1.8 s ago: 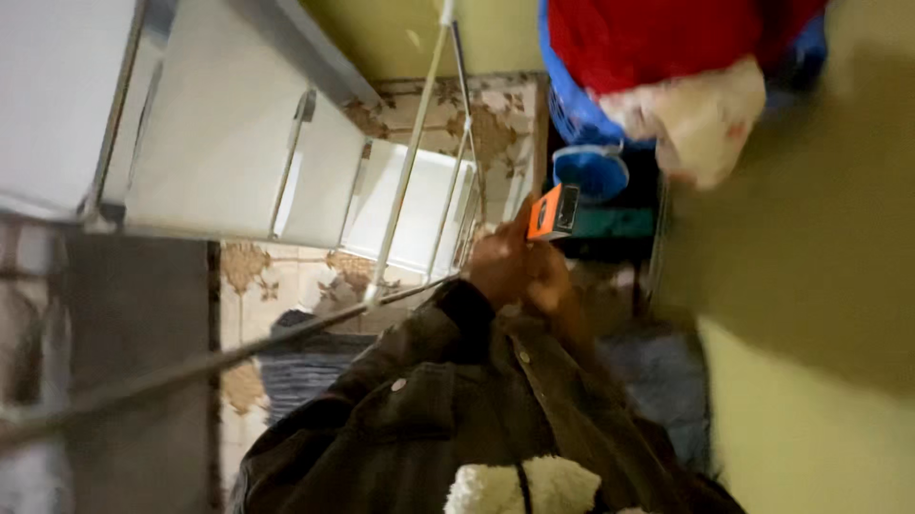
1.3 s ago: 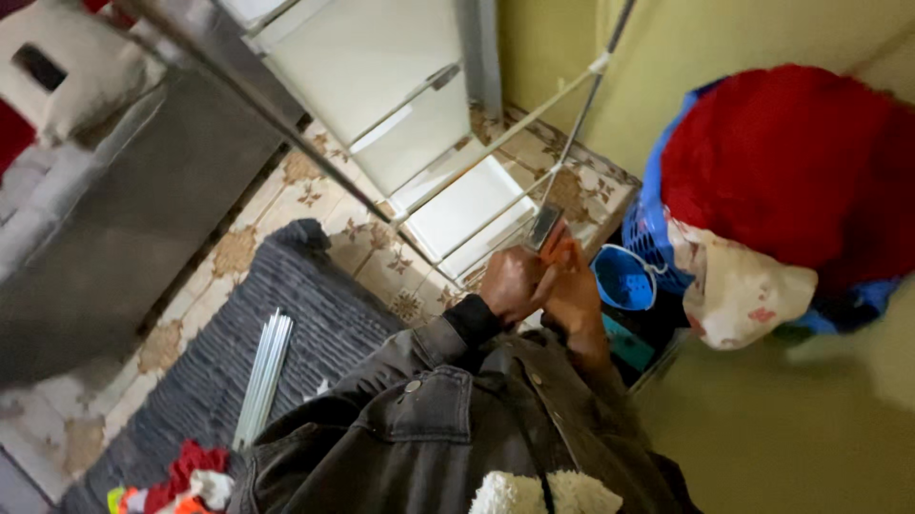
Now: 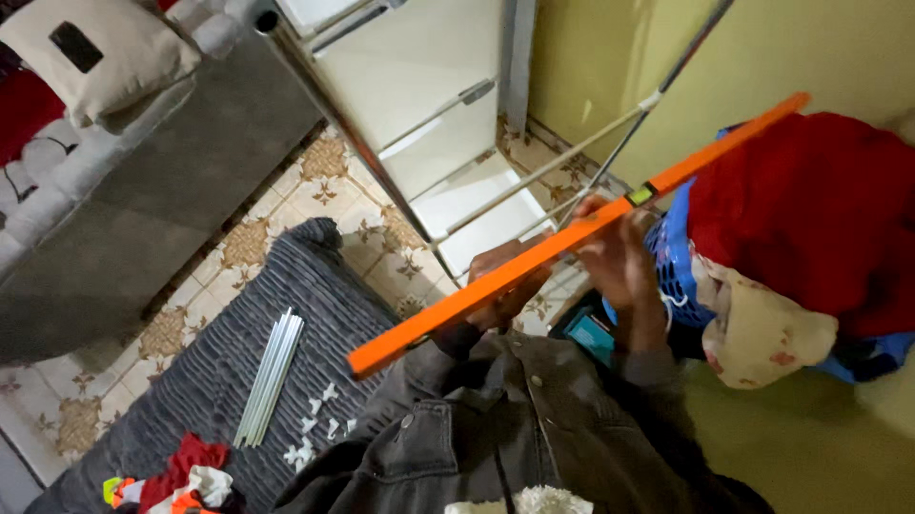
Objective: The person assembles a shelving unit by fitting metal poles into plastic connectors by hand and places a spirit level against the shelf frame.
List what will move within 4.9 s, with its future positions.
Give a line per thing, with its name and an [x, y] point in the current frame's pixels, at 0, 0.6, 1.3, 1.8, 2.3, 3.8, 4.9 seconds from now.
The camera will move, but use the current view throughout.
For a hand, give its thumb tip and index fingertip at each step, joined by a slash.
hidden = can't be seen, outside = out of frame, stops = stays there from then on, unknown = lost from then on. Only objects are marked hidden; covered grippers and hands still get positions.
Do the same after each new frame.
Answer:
orange spirit level: [629, 204] [612, 180] [587, 92] outside outside outside outside
left hand: [318, 225]/[325, 220] [501, 278]/[494, 253] [419, 230]/[419, 225] [313, 180]/[278, 167] outside outside outside
right hand: [624, 218]/[590, 207] [667, 163]/[649, 145] [660, 64]/[632, 76] outside outside outside outside

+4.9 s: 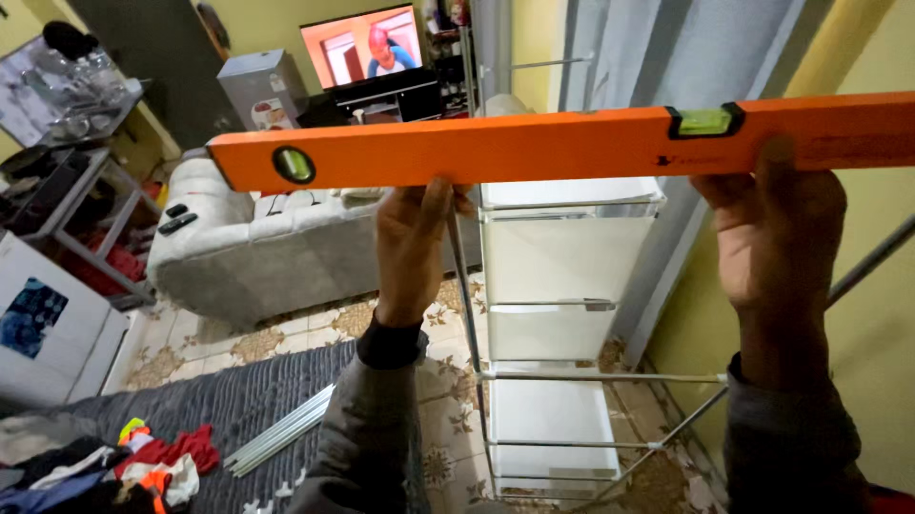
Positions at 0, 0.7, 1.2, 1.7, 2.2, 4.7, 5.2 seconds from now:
orange spirit level: [693, 138] [687, 138] [666, 143] [659, 139] [678, 138] [676, 151] [681, 146]
left hand: [437, 186]/[452, 177] [434, 181]/[447, 172] [427, 181]/[437, 179] [421, 184]/[435, 179] [422, 192]/[435, 181] [426, 198]/[441, 185] [419, 195]/[438, 185]
right hand: [781, 146]/[755, 129] [845, 159]/[793, 142] outside outside [914, 207]/[880, 168] unknown

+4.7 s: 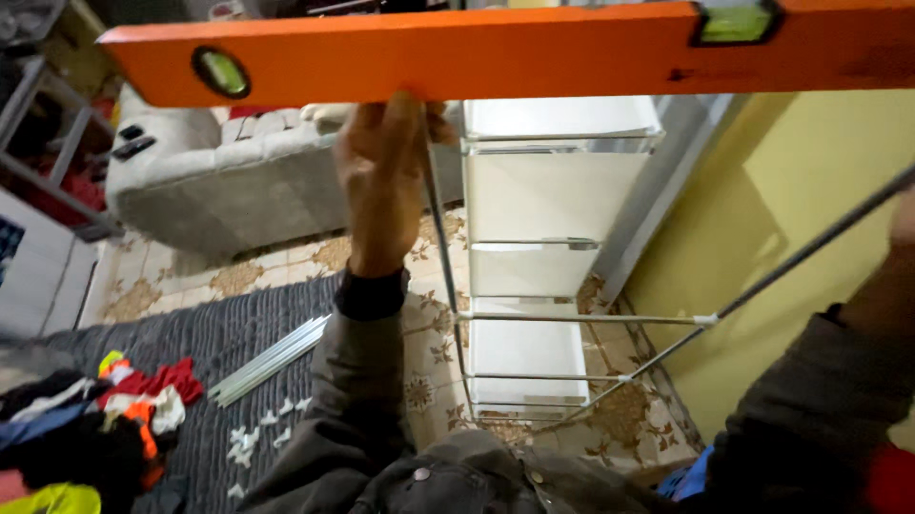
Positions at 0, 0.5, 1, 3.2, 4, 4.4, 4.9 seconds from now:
orange spirit level: [715, 47] [713, 47] [714, 41] [760, 146] [453, 437] outside outside
left hand: [401, 108]/[419, 92] [391, 103]/[414, 92] [393, 103]/[412, 92] [388, 198]/[384, 181] [360, 432]/[370, 407] [365, 502]/[377, 478] [344, 513]/[338, 491]

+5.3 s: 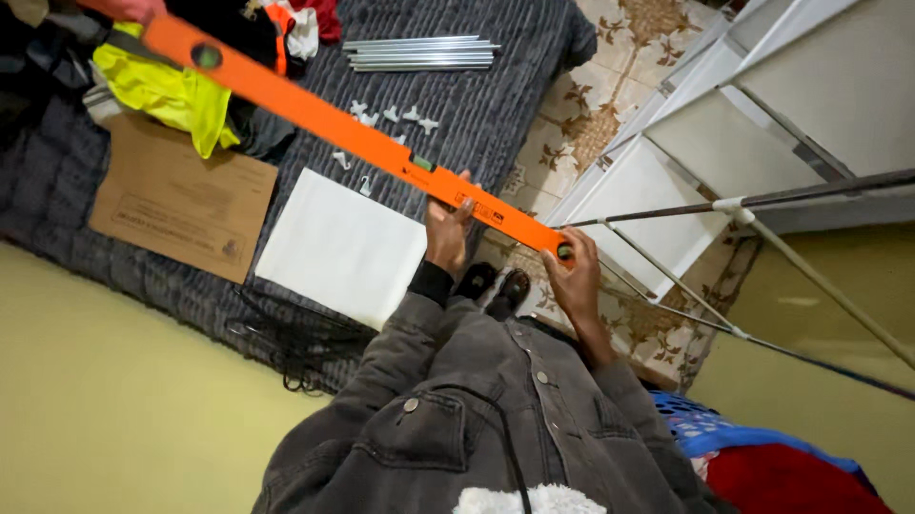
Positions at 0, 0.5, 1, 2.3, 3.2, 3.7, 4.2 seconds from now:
orange spirit level: [415, 170] [387, 122] [372, 130] [356, 166] stops
left hand: [470, 200]/[455, 176] [449, 181]/[435, 161] [470, 252]/[464, 240] [352, 242]/[344, 242] [463, 303]/[476, 299] [617, 263]/[617, 245] [604, 222]/[609, 223]
right hand: [541, 251]/[559, 232] [509, 256]/[524, 234] [468, 257]/[475, 239] [348, 240]/[350, 234] [487, 304]/[484, 296] [652, 277]/[641, 267] [636, 226]/[625, 222]

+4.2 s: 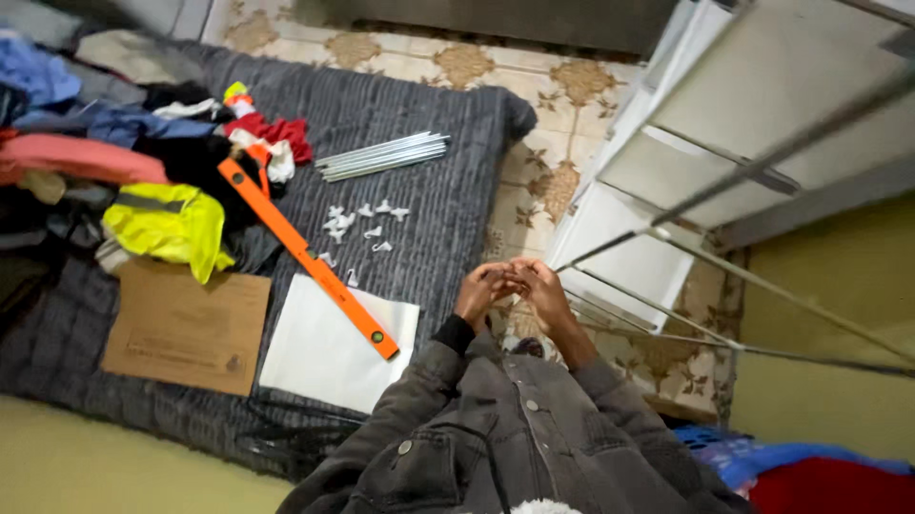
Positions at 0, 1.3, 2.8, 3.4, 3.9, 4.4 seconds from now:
short metal pole: hidden hidden [374, 116] [383, 176] [399, 201] [490, 279]
left hand: [498, 266]/[506, 266] [355, 238]/[365, 237] [407, 103]/[410, 107] [384, 133]/[388, 133] [364, 175]/[365, 165] [480, 274]/[487, 265]
right hand: [521, 263]/[513, 261] [385, 214]/[381, 221] [430, 99]/[431, 104] [428, 143]/[424, 151] [408, 213]/[402, 219] [475, 277]/[471, 264]

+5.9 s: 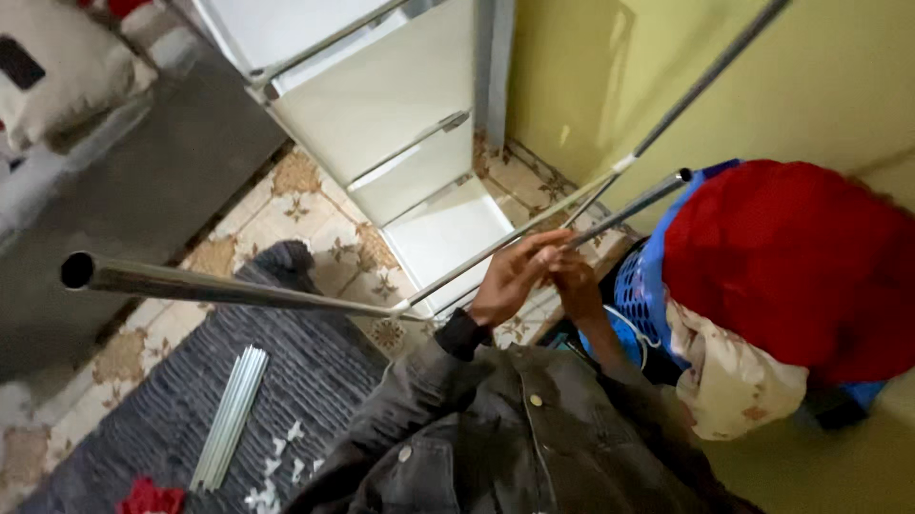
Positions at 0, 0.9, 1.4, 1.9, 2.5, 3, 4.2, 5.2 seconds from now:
short metal pole: [608, 224] [542, 141] [388, 160] [348, 204] [415, 302] [537, 254] [674, 138] [630, 196]
metal shelving unit with white fabric shelves: [410, 164] [410, 164] [387, 192] [372, 194] [381, 203] stops
left hand: [547, 256]/[565, 234] [448, 251]/[464, 236] [347, 262]/[360, 245] [321, 289]/[333, 273] [427, 300]/[436, 300] [504, 285]/[509, 281] [596, 243]/[578, 205] [618, 296]/[584, 261]
right hand: [551, 275]/[548, 269] [493, 236]/[480, 231] [413, 263]/[406, 256] [395, 294]/[395, 294] [438, 318]/[435, 310] [509, 293]/[498, 290] [588, 241]/[576, 240] [598, 284]/[578, 282]

